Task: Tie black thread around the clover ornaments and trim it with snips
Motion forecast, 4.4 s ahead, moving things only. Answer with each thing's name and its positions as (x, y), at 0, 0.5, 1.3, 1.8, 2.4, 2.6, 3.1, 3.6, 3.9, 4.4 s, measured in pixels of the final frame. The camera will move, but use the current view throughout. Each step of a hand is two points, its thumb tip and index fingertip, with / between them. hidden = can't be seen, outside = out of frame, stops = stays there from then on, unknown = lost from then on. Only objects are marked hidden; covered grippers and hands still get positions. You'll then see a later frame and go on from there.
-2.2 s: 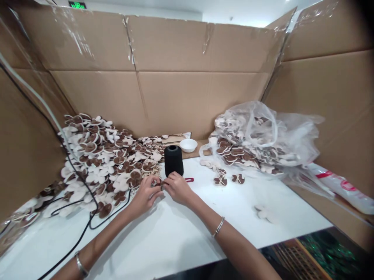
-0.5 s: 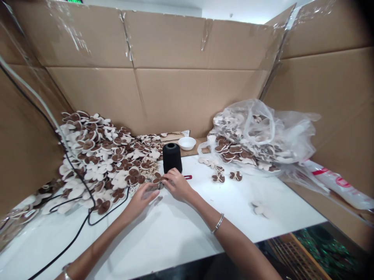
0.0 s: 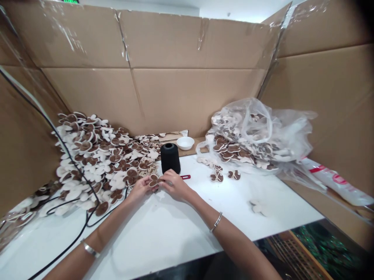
brown and white clover ornament: (154, 181) (158, 185) (158, 181) (158, 178) (158, 179) (157, 178) (155, 183) (162, 184) (159, 180) (159, 176)
left hand: (158, 183)/(154, 184) (159, 182)/(159, 187) (155, 186)/(155, 191) (157, 184)/(156, 186) (155, 180)/(155, 176) (157, 183)/(157, 182) (156, 176)/(158, 178) (158, 185)/(159, 189) (155, 189)/(156, 192) (160, 177)/(163, 175)
right hand: (160, 183)/(158, 184) (161, 185)/(160, 188) (161, 181)/(160, 183) (161, 180)/(159, 179) (162, 178)/(160, 178) (161, 178)/(159, 179) (161, 184)/(158, 183) (162, 184)/(163, 188) (162, 182)/(161, 183) (165, 178)/(162, 177)

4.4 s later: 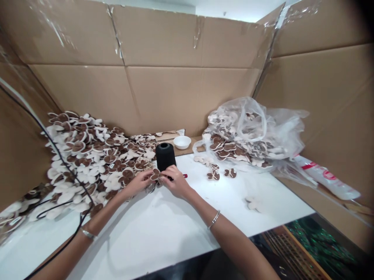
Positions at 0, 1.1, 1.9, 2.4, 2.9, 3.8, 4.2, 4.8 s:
brown and white clover ornament: (155, 176) (155, 185) (153, 184) (154, 183) (153, 185) (152, 186) (156, 184) (159, 190)
red thread snips: (184, 176) (184, 176) (184, 176) (184, 176) (184, 176) (173, 179) (176, 181) (164, 183)
left hand: (156, 176)/(160, 175) (154, 177)/(156, 179) (154, 183)/(154, 186) (154, 181)/(152, 189) (153, 179)/(150, 187) (152, 180)/(146, 188) (154, 184)/(156, 186) (158, 190)/(158, 192)
right hand: (161, 178)/(158, 176) (159, 185)/(159, 187) (156, 181)/(156, 183) (157, 180)/(159, 182) (157, 181)/(157, 183) (181, 179)/(176, 175) (182, 182)/(178, 179) (162, 181)/(166, 191)

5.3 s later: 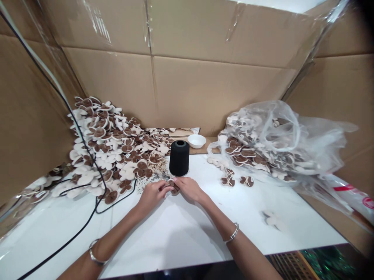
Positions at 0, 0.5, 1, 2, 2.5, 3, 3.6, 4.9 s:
brown and white clover ornament: (174, 189) (169, 178) (164, 181) hidden hidden hidden hidden hidden
red thread snips: (176, 182) (179, 180) (181, 179) (192, 174) stops
brown and white clover ornament: (228, 181) (228, 181) (228, 181) (228, 181) (225, 175) (170, 183) (166, 179) (167, 177)
left hand: (172, 187)/(169, 192) (165, 177)/(164, 177) (161, 173)/(166, 171) (178, 163)/(176, 155) (167, 175)/(168, 168) (169, 176)/(170, 174) (165, 171)/(165, 172) (170, 177)/(163, 182)
right hand: (174, 178)/(175, 189) (178, 174)/(180, 185) (178, 179)/(182, 181) (203, 168)/(199, 166) (225, 176)/(222, 174) (167, 185)/(166, 179) (167, 180)/(166, 182) (167, 180)/(168, 181)

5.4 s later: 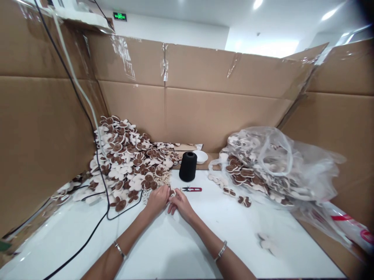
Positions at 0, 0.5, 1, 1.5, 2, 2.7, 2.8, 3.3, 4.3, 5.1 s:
brown and white clover ornament: (172, 194) (174, 191) (177, 192) (177, 193) (185, 186) (180, 186) stops
left hand: (168, 190)/(168, 195) (171, 187)/(172, 193) (177, 186)/(176, 192) (172, 182)/(171, 191) (165, 176)/(163, 179) (175, 186)/(175, 187) (174, 185)/(174, 186) (177, 191)/(174, 195) (178, 190)/(177, 198) (174, 183)/(172, 189)
right hand: (170, 195)/(172, 197) (175, 188)/(175, 195) (178, 188)/(176, 195) (179, 187)/(177, 194) (188, 181)/(184, 187) (178, 186)/(176, 190) (179, 186)/(178, 192) (179, 187)/(179, 192) (179, 187)/(178, 195) (183, 183)/(181, 189)

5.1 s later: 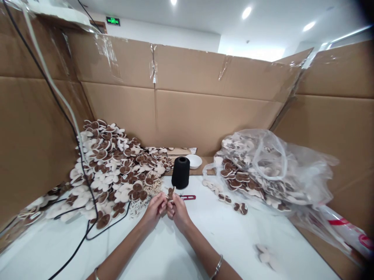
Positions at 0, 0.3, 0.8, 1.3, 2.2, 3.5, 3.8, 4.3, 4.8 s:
red thread snips: (186, 198) (186, 198) (186, 198) (186, 198) (182, 196) hidden (170, 208) stops
brown and white clover ornament: (170, 195) (173, 193) (167, 195) (162, 198) stops
left hand: (164, 193)/(162, 200) (146, 187)/(145, 193) (149, 199)/(140, 208) (162, 201)/(165, 191) (163, 201)/(163, 197) (164, 201)/(165, 195) (162, 199)/(165, 195) stops
right hand: (174, 193)/(172, 199) (178, 191)/(174, 196) (172, 195)/(172, 201) (167, 198)/(166, 205) (187, 200)/(181, 194) unknown

